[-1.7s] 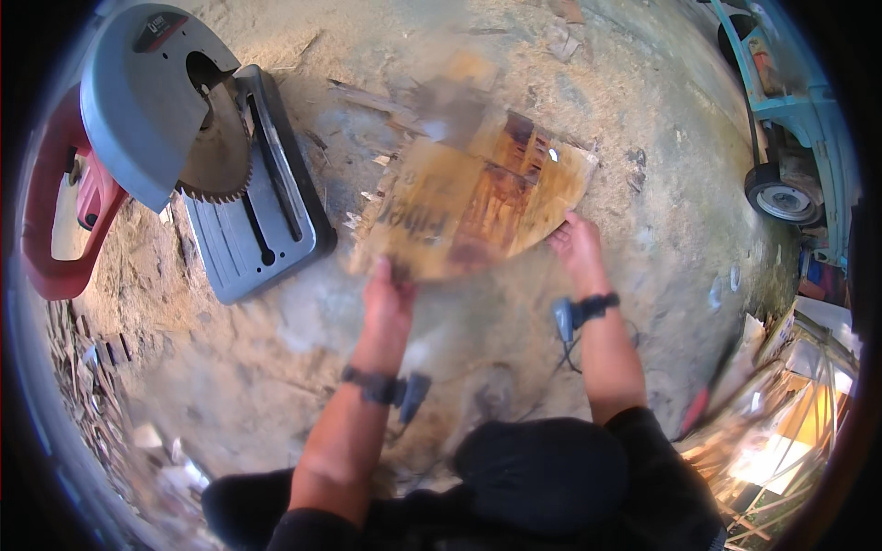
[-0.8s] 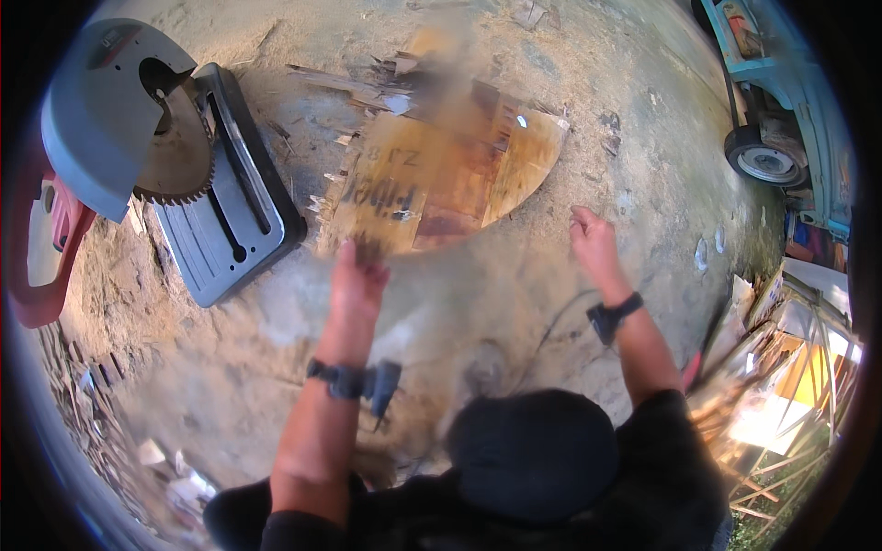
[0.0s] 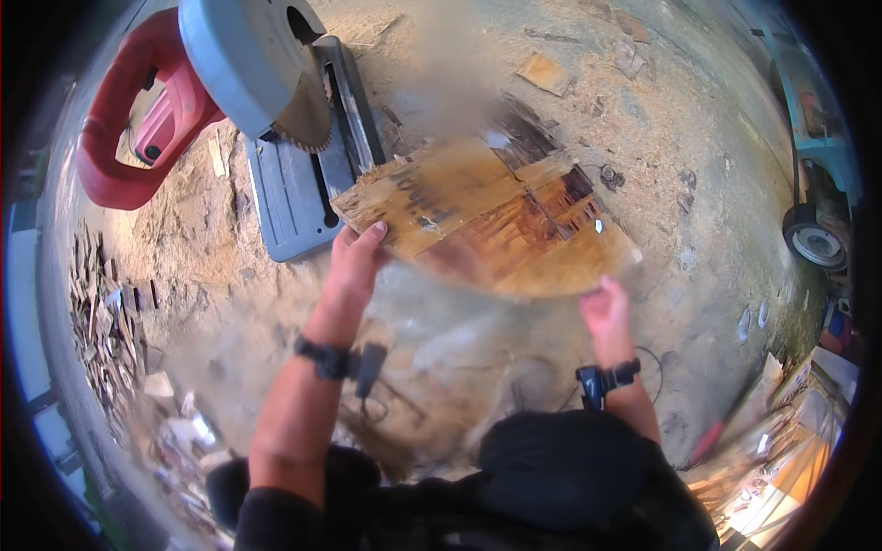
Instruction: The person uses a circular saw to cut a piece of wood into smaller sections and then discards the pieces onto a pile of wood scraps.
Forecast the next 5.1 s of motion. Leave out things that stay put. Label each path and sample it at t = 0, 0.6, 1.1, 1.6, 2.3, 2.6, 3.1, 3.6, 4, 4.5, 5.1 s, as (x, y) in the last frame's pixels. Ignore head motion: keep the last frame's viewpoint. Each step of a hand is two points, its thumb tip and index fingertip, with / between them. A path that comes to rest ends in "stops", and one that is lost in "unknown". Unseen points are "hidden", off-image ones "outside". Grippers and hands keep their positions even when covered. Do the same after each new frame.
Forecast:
curved plywood board: (485, 218) (397, 229) (393, 225) (384, 232) (400, 232) (401, 233) (404, 234) (405, 233) (407, 237) (406, 233) (396, 232)
left hand: (379, 221)/(385, 208) (280, 239)/(299, 234) (268, 227)/(296, 216) (343, 206)/(311, 173) (340, 192)/(318, 174) (338, 192)/(320, 182) (338, 191)/(323, 175) (335, 197)/(321, 177) (331, 201)/(318, 183) (335, 184)/(323, 167) (303, 215)/(286, 170)
right hand: (602, 277)/(595, 262) (495, 304)/(486, 302) (482, 136)/(490, 129) (412, 95)/(422, 69) (405, 132)/(411, 118) (410, 128)/(412, 116) (447, 153)/(445, 111) (455, 170)/(450, 124) (457, 179)/(451, 131) (453, 165)/(453, 120) (529, 308)/(533, 288)

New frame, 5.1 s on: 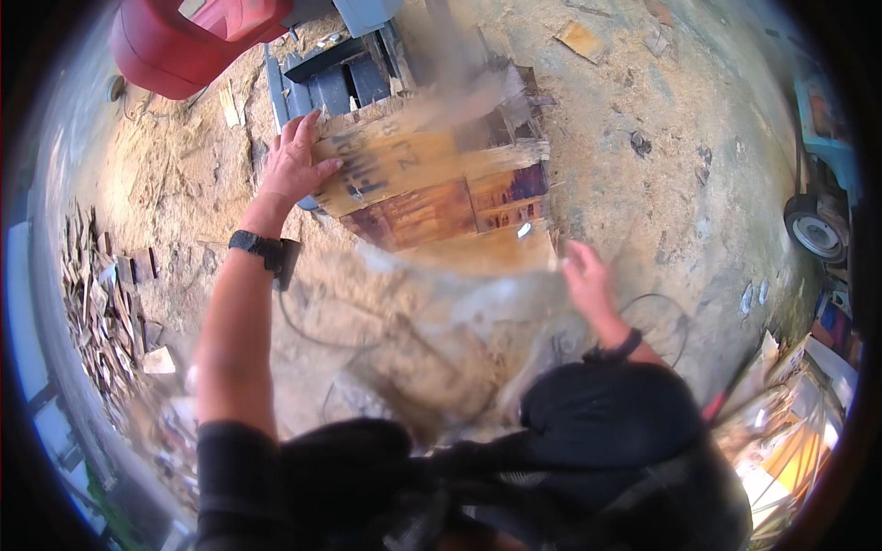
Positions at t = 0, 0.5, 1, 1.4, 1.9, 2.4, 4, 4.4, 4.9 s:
curved plywood board: (438, 179) (435, 199) (458, 214) (546, 224) (556, 255) (589, 222) (439, 215) (439, 181) (438, 126)
left hand: (334, 161)/(317, 113) (344, 156)/(313, 140) (365, 176)/(327, 164) (452, 252)/(419, 229) (482, 328)/(460, 305) (465, 275)/(460, 234) (356, 263)/(370, 267) (363, 224)/(377, 235) (380, 168)/(395, 180)
right hand: (565, 263)/(567, 244) (476, 325)/(468, 321) (539, 311)/(502, 313) (626, 285)/(573, 286) (589, 302)/(564, 299) (628, 303)/(607, 285) (510, 180)/(485, 149) (542, 100)/(531, 67) unknown

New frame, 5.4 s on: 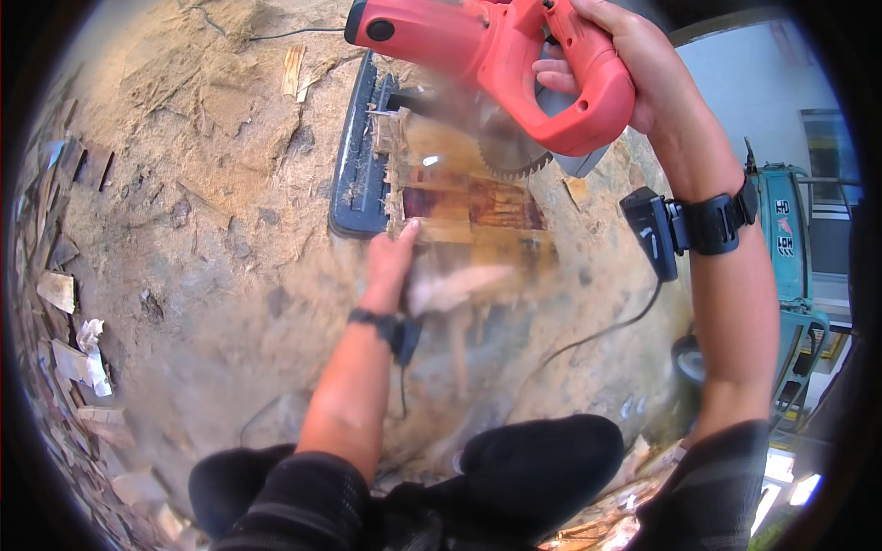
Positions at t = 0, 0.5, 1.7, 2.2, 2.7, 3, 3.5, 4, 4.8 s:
curved plywood board: (469, 209) (465, 210) (460, 208) (459, 207) (459, 210) (458, 208) (448, 208) (430, 208) (408, 204)
red and grey circular chop saw: (503, 62) (498, 75) (490, 84) (483, 91) (480, 96) (477, 96) (473, 109) (463, 128) (455, 121)
right hand: (607, 27)/(557, 7) (541, 35)/(524, 43) (537, 46)/(528, 58) (531, 59)/(525, 72) (523, 78)/(517, 90) (518, 87)/(514, 94) (500, 117)/(502, 114) (474, 152)/(483, 136) (449, 181)/(474, 153)

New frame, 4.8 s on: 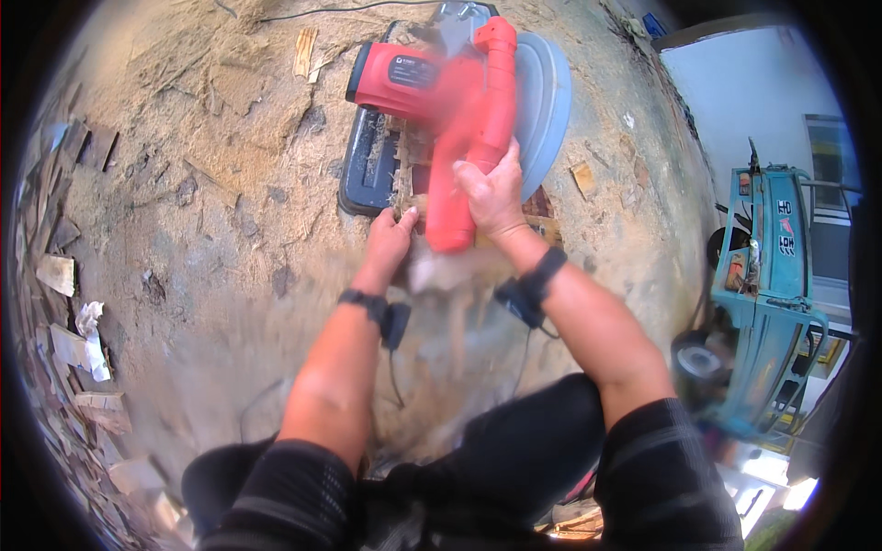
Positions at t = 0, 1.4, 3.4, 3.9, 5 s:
curved plywood board: (418, 186) (438, 222) (418, 234) (416, 183) (440, 142)
red and grey circular chop saw: (469, 103) (507, 48) (507, 48) (507, 48) (543, 18)
left hand: (413, 209)/(409, 216) (341, 191)/(336, 205) (309, 197)/(283, 192) (336, 183)/(323, 192) (363, 138)/(354, 158)
right hand: (463, 161)/(487, 134) (525, 248)/(520, 257) (513, 248)/(512, 256) (508, 217)/(501, 218) outside

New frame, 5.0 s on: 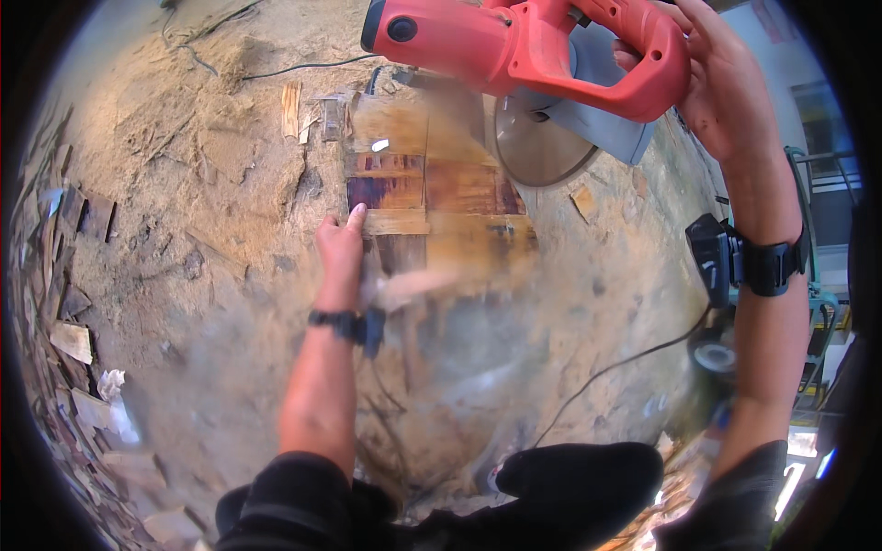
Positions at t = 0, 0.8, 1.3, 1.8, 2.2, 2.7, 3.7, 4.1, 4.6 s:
curved plywood board: (438, 196) (434, 193) (434, 193) (434, 191) (433, 191) (433, 191) (430, 193) (425, 193) (421, 202)
red and grey circular chop saw: (531, 62) (531, 72) (530, 66) (531, 73) (522, 81) (519, 86) (503, 113) (497, 127) (487, 142)
left hand: (361, 201)/(355, 221) (355, 197)/(342, 215) (350, 195)/(338, 212) (351, 191)/(342, 210) (356, 189)/(341, 208) (355, 189)/(338, 207) (354, 189)/(341, 206) (349, 189)/(347, 199) (349, 192)/(346, 194)
right hand: (705, 20)/(652, 28) (622, 0)/(539, 11) outside/(543, 4) (609, 15)/(536, 14) (609, 30)/(534, 23) (572, 22)/(559, 37) (550, 87)/(539, 91) (537, 123)/(528, 114) (515, 171)/(520, 144)

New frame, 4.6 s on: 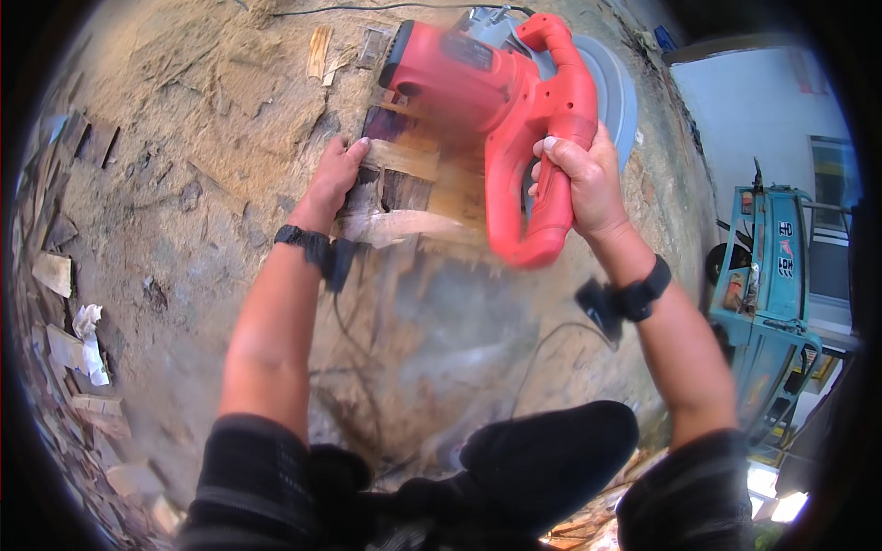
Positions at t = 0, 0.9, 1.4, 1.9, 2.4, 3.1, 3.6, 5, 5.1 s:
curved plywood board: (438, 163) (450, 154) (441, 185) (453, 221) (495, 242) (463, 237) (480, 263) (447, 227) (448, 228)
red and grey circular chop saw: (521, 110) (571, 54) (563, 73) stops
left hand: (367, 140)/(362, 143) (363, 141)/(356, 143) (351, 184)/(357, 189) (404, 281)/(417, 280) (462, 294)/(459, 292) (431, 197)/(419, 199) (432, 265)/(425, 263) (411, 262)/(400, 260) (399, 254)/(388, 253)
right hand: (551, 138)/(557, 116) (687, 8)/(638, 6) (518, 314)/(509, 306) (501, 377)/(494, 370) (469, 354)/(462, 360) (469, 306)/(458, 304) (501, 320)/(496, 316) (520, 252)/(526, 243) (521, 254)/(526, 247)

